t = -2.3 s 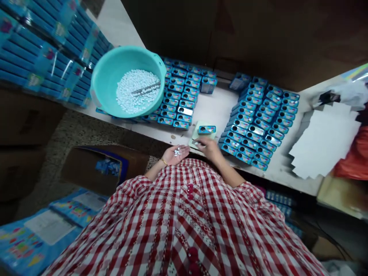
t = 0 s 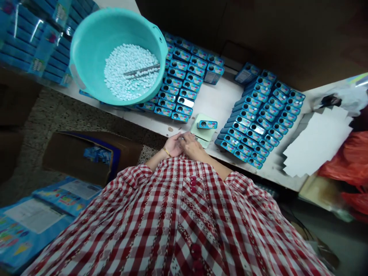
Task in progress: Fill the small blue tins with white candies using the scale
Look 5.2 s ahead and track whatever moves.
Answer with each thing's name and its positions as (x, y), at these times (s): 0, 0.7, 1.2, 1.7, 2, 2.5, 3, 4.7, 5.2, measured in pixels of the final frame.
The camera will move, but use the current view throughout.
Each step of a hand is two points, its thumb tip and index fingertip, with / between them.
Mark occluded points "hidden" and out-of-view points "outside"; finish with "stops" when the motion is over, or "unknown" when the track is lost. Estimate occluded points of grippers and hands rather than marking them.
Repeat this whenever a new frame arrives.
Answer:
handful of white candies: hidden hidden hidden hidden hidden hidden hidden (117, 73) (169, 138)
left hand: (181, 134)/(191, 131) (185, 135)/(191, 133) (184, 131)/(191, 129) (178, 140)/(187, 138) (178, 139)/(188, 137) (181, 125)/(190, 124) (144, 96)/(145, 94) (113, 55)/(125, 71) (171, 131)/(177, 129)
right hand: (183, 144)/(178, 142) (192, 139)/(187, 139) (205, 124)/(202, 122) (177, 151)/(174, 150) (179, 151)/(176, 151) (209, 125)/(205, 124) (231, 125)/(227, 123) (209, 133)/(204, 131) (173, 140)/(169, 136)

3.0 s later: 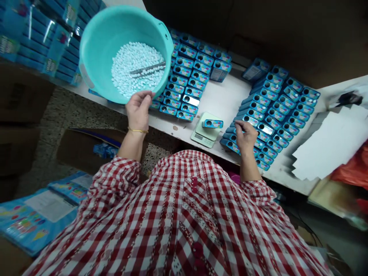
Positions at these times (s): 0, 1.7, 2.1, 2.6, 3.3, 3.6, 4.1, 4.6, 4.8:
handful of white candies: hidden (124, 73) (174, 138) (193, 133) (180, 141) (182, 139) (191, 134) (186, 140) (179, 146)
left hand: (150, 96)/(151, 94) (121, 56)/(132, 71) (176, 130)/(181, 128) (193, 125)/(198, 124) (180, 133)/(185, 131) (182, 133)/(187, 130) (190, 127)/(197, 125) (188, 133)/(195, 130) (183, 138)/(191, 135)
right hand: (237, 125)/(234, 123) (214, 133)/(209, 132) (177, 140)/(174, 136) (205, 128)/(202, 126) (220, 124)/(220, 122) (214, 123)/(214, 122) (209, 123)/(207, 123) (192, 142)/(187, 137) (186, 147)/(181, 146)

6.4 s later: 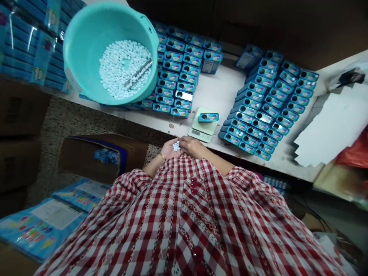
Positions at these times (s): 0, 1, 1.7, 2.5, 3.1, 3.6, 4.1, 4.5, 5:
small blue tin: (209, 117) (209, 117) (209, 117) (209, 117) (208, 117) (210, 79) (210, 65) stops
small blue tin: (250, 55) (250, 55) (250, 55) (250, 55) (250, 55) (250, 55) (248, 56) (205, 116) (204, 119)
handful of white candies: (177, 146) (178, 146) (183, 136) (180, 135) (172, 133) (161, 134) (160, 139) (177, 134) (174, 140)
left hand: (178, 139)/(186, 135) (180, 138)/(188, 135) (185, 128)/(193, 125) (181, 127)/(188, 123) (173, 126)/(178, 122) (159, 127)/(163, 122) (159, 132)/(163, 127) (178, 126)/(182, 122) (175, 130)/(184, 126)
right hand: (182, 147)/(179, 146) (183, 147)/(179, 147) (206, 121)/(201, 120) (203, 117)/(197, 118) (210, 122)/(211, 108) (212, 86)/(211, 77) (252, 56)/(254, 49) (213, 119)/(210, 111) (178, 143)/(173, 141)

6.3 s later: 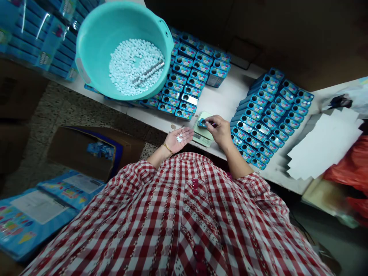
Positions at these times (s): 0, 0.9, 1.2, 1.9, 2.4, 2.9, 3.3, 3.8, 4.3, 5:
small blue tin: (205, 123) (212, 106) (215, 83) stops
small blue tin: (229, 145) (229, 145) (229, 145) (218, 139) (208, 128) stops
handful of white candies: (180, 138) (163, 137) (161, 137) (175, 137) (178, 143) (173, 151) (178, 147) (179, 139) (169, 137) hidden
left hand: (182, 129)/(190, 127) (164, 131)/(166, 130) (160, 131)/(163, 129) (177, 131)/(180, 131) (179, 137)/(185, 134) (179, 142)/(186, 140) (182, 138)/(189, 137) (183, 131)/(191, 130) (170, 131)/(173, 129) (204, 128)/(206, 122)
right hand: (204, 124)/(201, 123) (215, 110)/(215, 102) (222, 90)/(222, 81) (221, 143)/(218, 141) (190, 144)/(187, 139) (176, 153)/(174, 151) (183, 147)/(179, 145) (208, 128)/(203, 127) (223, 127)/(222, 123) (224, 135)/(221, 132)

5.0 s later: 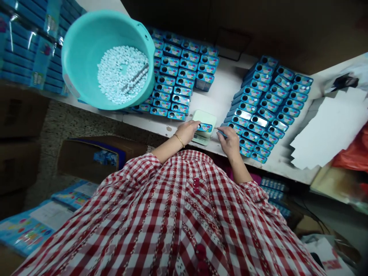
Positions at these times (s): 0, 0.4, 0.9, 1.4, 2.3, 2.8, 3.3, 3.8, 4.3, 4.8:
small blue tin: (204, 127) (204, 127) (203, 127) (189, 130) (203, 119) stops
handful of white candies: hidden hidden (164, 139) (167, 138) (172, 135) (166, 133) (166, 133) hidden hidden hidden
left hand: (197, 128)/(198, 121) (177, 124)/(178, 121) (166, 134)/(165, 132) (176, 122)/(179, 125) (171, 132)/(173, 129) (166, 129)/(168, 127) (166, 128)/(167, 126) (188, 127)/(190, 124) (196, 117)/(196, 113) (174, 126)/(174, 124)
right hand: (219, 132)/(216, 129) (221, 132)/(219, 129) (207, 134)/(209, 122) (194, 136)/(190, 125) (203, 124)/(207, 115) (222, 120)/(229, 108) (204, 128)/(211, 111) (207, 126)/(211, 113) (210, 128)/(212, 117) (206, 124)/(205, 115)

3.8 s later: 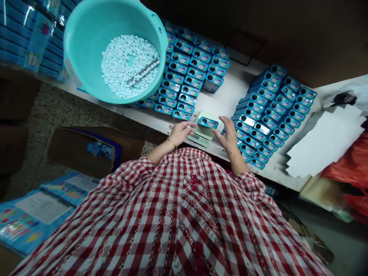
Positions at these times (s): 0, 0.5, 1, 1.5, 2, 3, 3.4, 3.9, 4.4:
small blue tin: (208, 123) (208, 123) (208, 123) (211, 90) stops
small blue tin: hidden hidden hidden hidden (229, 138) (206, 125) stops
left hand: (193, 128)/(195, 125) (202, 119)/(203, 115) (179, 126)/(179, 124) (168, 132)/(168, 130) (182, 133)/(182, 132) (174, 135)/(174, 134) (175, 136)/(176, 134) (181, 133)/(182, 130) (205, 130)/(211, 129)
right hand: (213, 129)/(218, 117) (215, 132)/(218, 121) (210, 127)/(211, 118) (221, 98)/(220, 90) (228, 143)/(227, 141) (213, 129)/(209, 125) (214, 128)/(210, 126) (227, 132)/(223, 131) (226, 138)/(222, 137)

